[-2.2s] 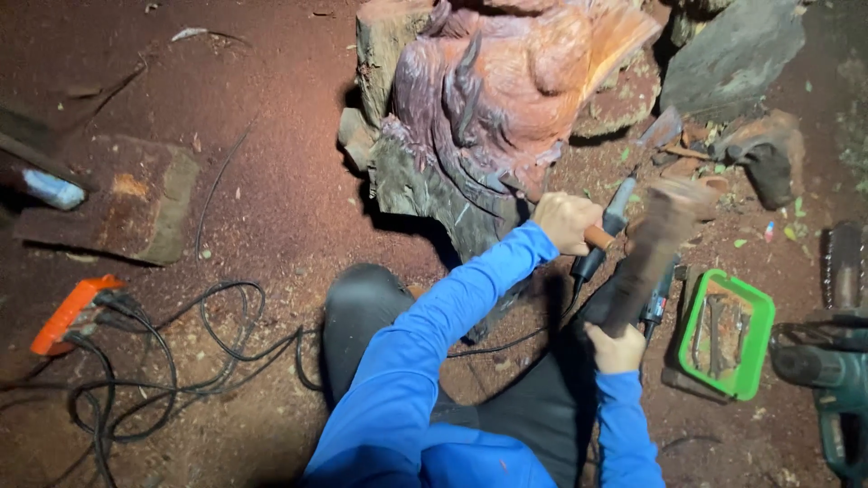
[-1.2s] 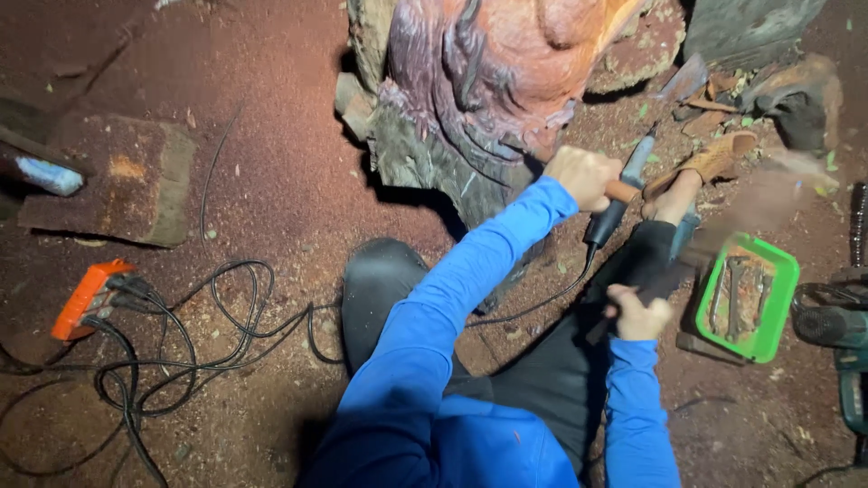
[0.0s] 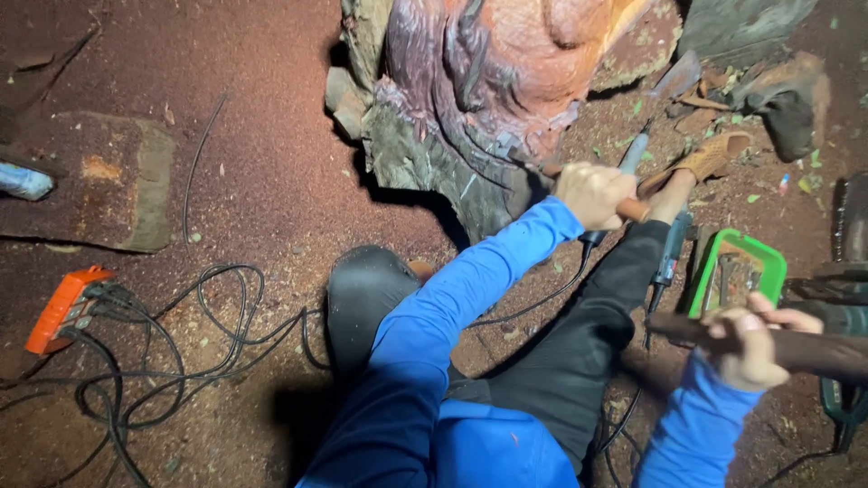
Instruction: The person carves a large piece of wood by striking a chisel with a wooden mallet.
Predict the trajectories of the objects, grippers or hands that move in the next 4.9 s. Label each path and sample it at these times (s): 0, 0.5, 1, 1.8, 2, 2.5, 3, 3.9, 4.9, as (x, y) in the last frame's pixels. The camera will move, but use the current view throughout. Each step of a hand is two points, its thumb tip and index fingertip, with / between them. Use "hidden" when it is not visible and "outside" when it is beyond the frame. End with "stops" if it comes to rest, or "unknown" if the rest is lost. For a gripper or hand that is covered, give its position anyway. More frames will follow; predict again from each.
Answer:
wooden-handled chisel: (586, 188) (587, 186) (575, 180) (584, 199) (587, 196) (578, 207) (569, 199) (558, 202) (403, 307)
wooden mallet: (793, 350) (780, 335) (758, 334) (664, 249) (754, 328) (732, 295) (686, 253) (620, 232) (636, 311)
left hand: (621, 204)/(621, 197) (610, 197)/(614, 185) (604, 188)/(600, 178) (617, 209)/(614, 199) (619, 207)/(625, 203) (627, 222)/(609, 216) (618, 205)/(599, 209) (577, 214)/(584, 205) (432, 315)/(430, 314)
right hand: (732, 316)/(765, 319) (726, 303)/(744, 306) (678, 297)/(684, 284) (606, 304)/(629, 308) (665, 314)/(676, 317) (620, 299)/(630, 301) (604, 295)/(618, 295) (578, 281)/(587, 287) (584, 330)/(584, 341)

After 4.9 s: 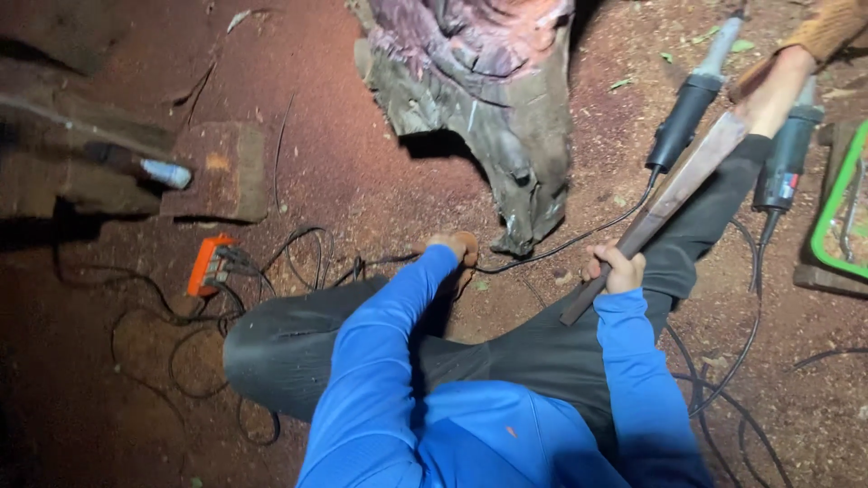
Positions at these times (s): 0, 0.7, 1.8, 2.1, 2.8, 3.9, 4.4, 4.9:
wooden-handled chisel: (441, 248) (452, 222) (550, 181) (553, 111) (523, 98) (517, 96) (527, 90) (535, 111)
wooden mallet: (660, 211) (653, 223) (709, 175) (710, 216) (559, 245) (544, 239) (599, 217) (655, 277)
left hand: (469, 254)/(470, 255) (480, 221)/(480, 223) (586, 210)/(580, 192) (596, 132)/(585, 130) (545, 113)/(534, 110) (530, 110)/(533, 96) (551, 102)/(544, 101) (271, 41)/(283, 55)
right hand: (597, 241)/(598, 253) (599, 248)/(592, 251) (651, 228)/(670, 234) (674, 262)/(703, 250) (600, 235)/(616, 214) (600, 226)/(610, 219) (633, 240)/(654, 227) (648, 312)/(671, 298)

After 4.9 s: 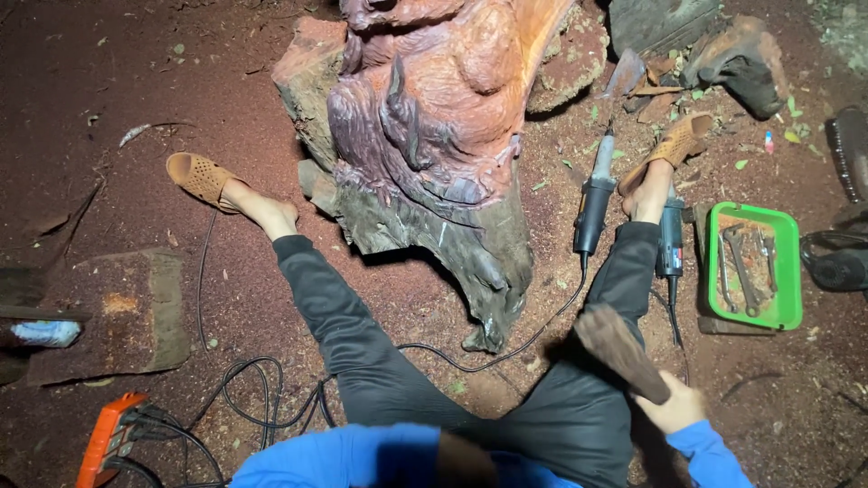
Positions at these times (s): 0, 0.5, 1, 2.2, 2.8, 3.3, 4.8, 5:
wooden-handled chisel: (529, 243) (550, 269) (575, 300) (528, 218) (577, 229) (543, 227) (531, 212) (558, 224)
wooden mallet: (627, 358) (581, 342) (614, 339) (574, 355) (627, 335) (644, 292) (562, 276) (593, 306)
left hand: (224, 183)/(229, 190) (220, 181)/(221, 189) (623, 346)/(600, 328) (557, 242)/(540, 237) (627, 265)/(597, 257) (597, 249)/(564, 245) (570, 224)/(550, 227) (601, 230)/(582, 231)
right hand: (632, 393)/(644, 374) (607, 383)/(615, 367) (607, 376)/(619, 376) (600, 322)/(610, 304) (614, 310)/(631, 304) (605, 344)/(615, 341) (605, 278)/(617, 277) (599, 303)/(601, 293)

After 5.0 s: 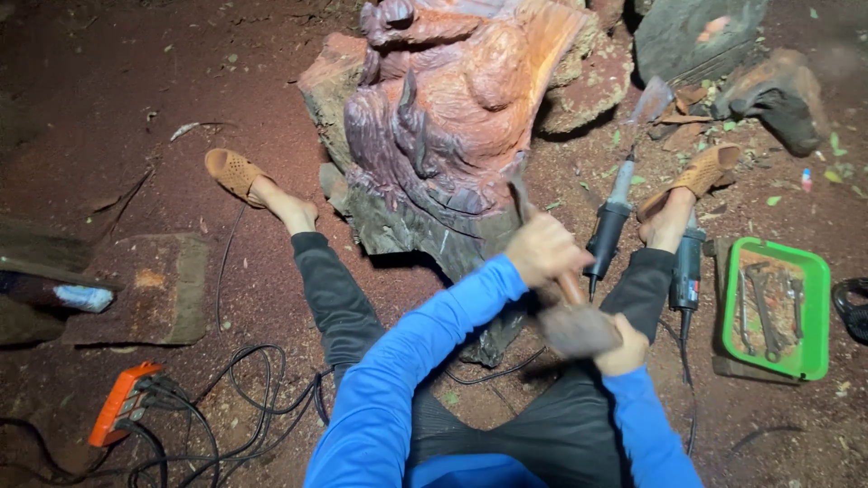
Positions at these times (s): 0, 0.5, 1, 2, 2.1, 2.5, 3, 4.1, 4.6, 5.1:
wooden-handled chisel: (545, 244) (552, 252) (550, 254) (526, 230) (526, 234) (556, 246) (536, 224) (556, 217) (554, 217) (560, 205)
wooden mallet: (589, 333) (675, 322) (622, 282) (577, 310) (561, 324) (590, 348) (730, 365) (674, 287) (642, 267) (724, 376)
left hand: (586, 253)/(568, 254) (604, 256)/(569, 258) (590, 266)/(572, 261) (564, 260)/(542, 249) (565, 260)/(543, 248) (588, 267)/(561, 260) (582, 233)/(556, 237) (598, 228)/(579, 229) (596, 222)/(578, 225) (595, 200)/(580, 206)
right hand: (596, 331)/(598, 321) (616, 357)/(621, 362) (592, 337)/(599, 343) (618, 306)/(624, 295) (611, 316)/(618, 301) (607, 316)/(619, 318) (613, 334)/(628, 341) (600, 321)/(607, 328) (591, 305)/(602, 312) (596, 308)/(600, 318)

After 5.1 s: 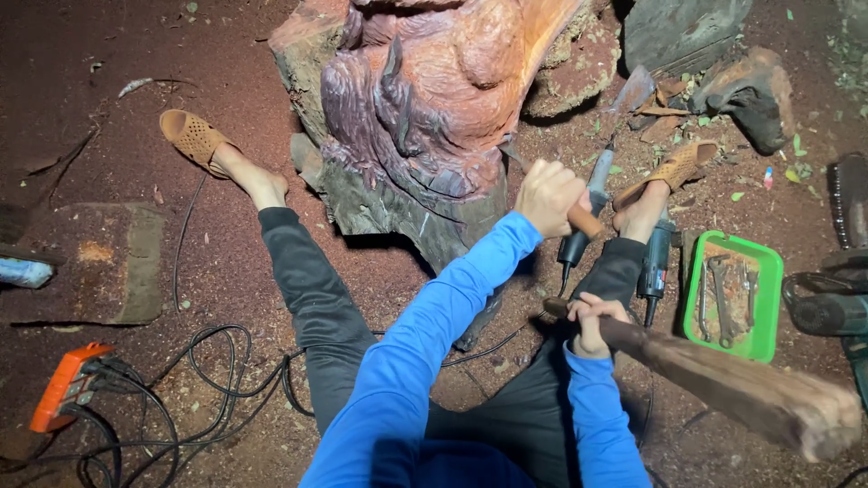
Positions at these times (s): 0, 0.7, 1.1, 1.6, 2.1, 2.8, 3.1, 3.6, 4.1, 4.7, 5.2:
wooden-handled chisel: (553, 195) (544, 188) (554, 201) (552, 193) (570, 196) (553, 192) (556, 195) (552, 198) (542, 231) (500, 236) (483, 224)
wooden mallet: (698, 369) (609, 246) (703, 302) (664, 291) (703, 313) (639, 290) (636, 290) (646, 310) (635, 313) (705, 315) (576, 267)
left hand: (590, 192)/(573, 198) (591, 190)/(574, 194) (601, 213)/(579, 214) (591, 199)/(575, 204) (610, 208)/(594, 210) (592, 208)/(578, 207) (591, 209)/(579, 208) (589, 211)/(575, 211) (584, 254)/(570, 246) (542, 233)/(519, 242) (520, 216)/(506, 220)
right hand: (579, 299)/(583, 310) (586, 300)/(592, 303) (598, 303)/(609, 315) (580, 288)/(593, 291) (591, 286)/(599, 293) (553, 294)/(556, 302) (548, 289)/(550, 304) (558, 301)/(559, 320) (584, 322)/(577, 326) (621, 329)/(634, 328) (530, 316)/(537, 320)

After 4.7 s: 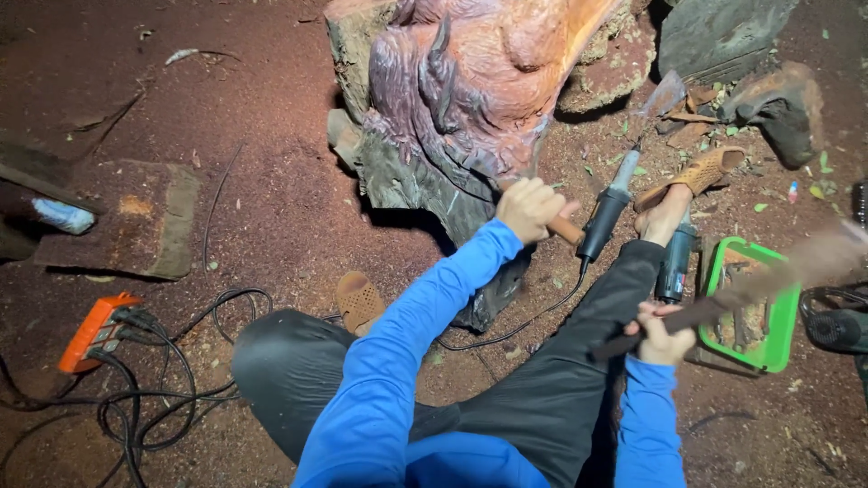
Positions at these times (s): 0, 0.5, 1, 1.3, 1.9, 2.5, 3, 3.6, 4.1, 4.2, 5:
wooden-handled chisel: (532, 205) (515, 193) (517, 197) (514, 195) (510, 194) (513, 194) (509, 208) (501, 193) (503, 199) (502, 196) (554, 171)
wooden mallet: (726, 300) (599, 248) (622, 294) (614, 292) (604, 260) (587, 243) (630, 336) (569, 283) (529, 264) (557, 289) (639, 245)
left hand: (574, 204)/(550, 212) (552, 187)/(538, 190) (543, 212)/(541, 196) (540, 206)/(539, 193) (541, 198)/(538, 194) (544, 211)/(539, 199) (538, 217)/(531, 210) (528, 220)/(525, 205) (516, 224)/(519, 209) (513, 223)/(516, 208) (578, 164)/(587, 149)
right hand: (639, 310)/(652, 309) (548, 294)/(555, 298) (536, 287)/(543, 298) (525, 283)/(522, 292) (543, 300)/(543, 307) (537, 293)/(543, 297) (523, 291)/(527, 308) (491, 299)/(496, 312) (469, 292)/(470, 296) (483, 286)/(490, 296) (588, 297)/(600, 286)

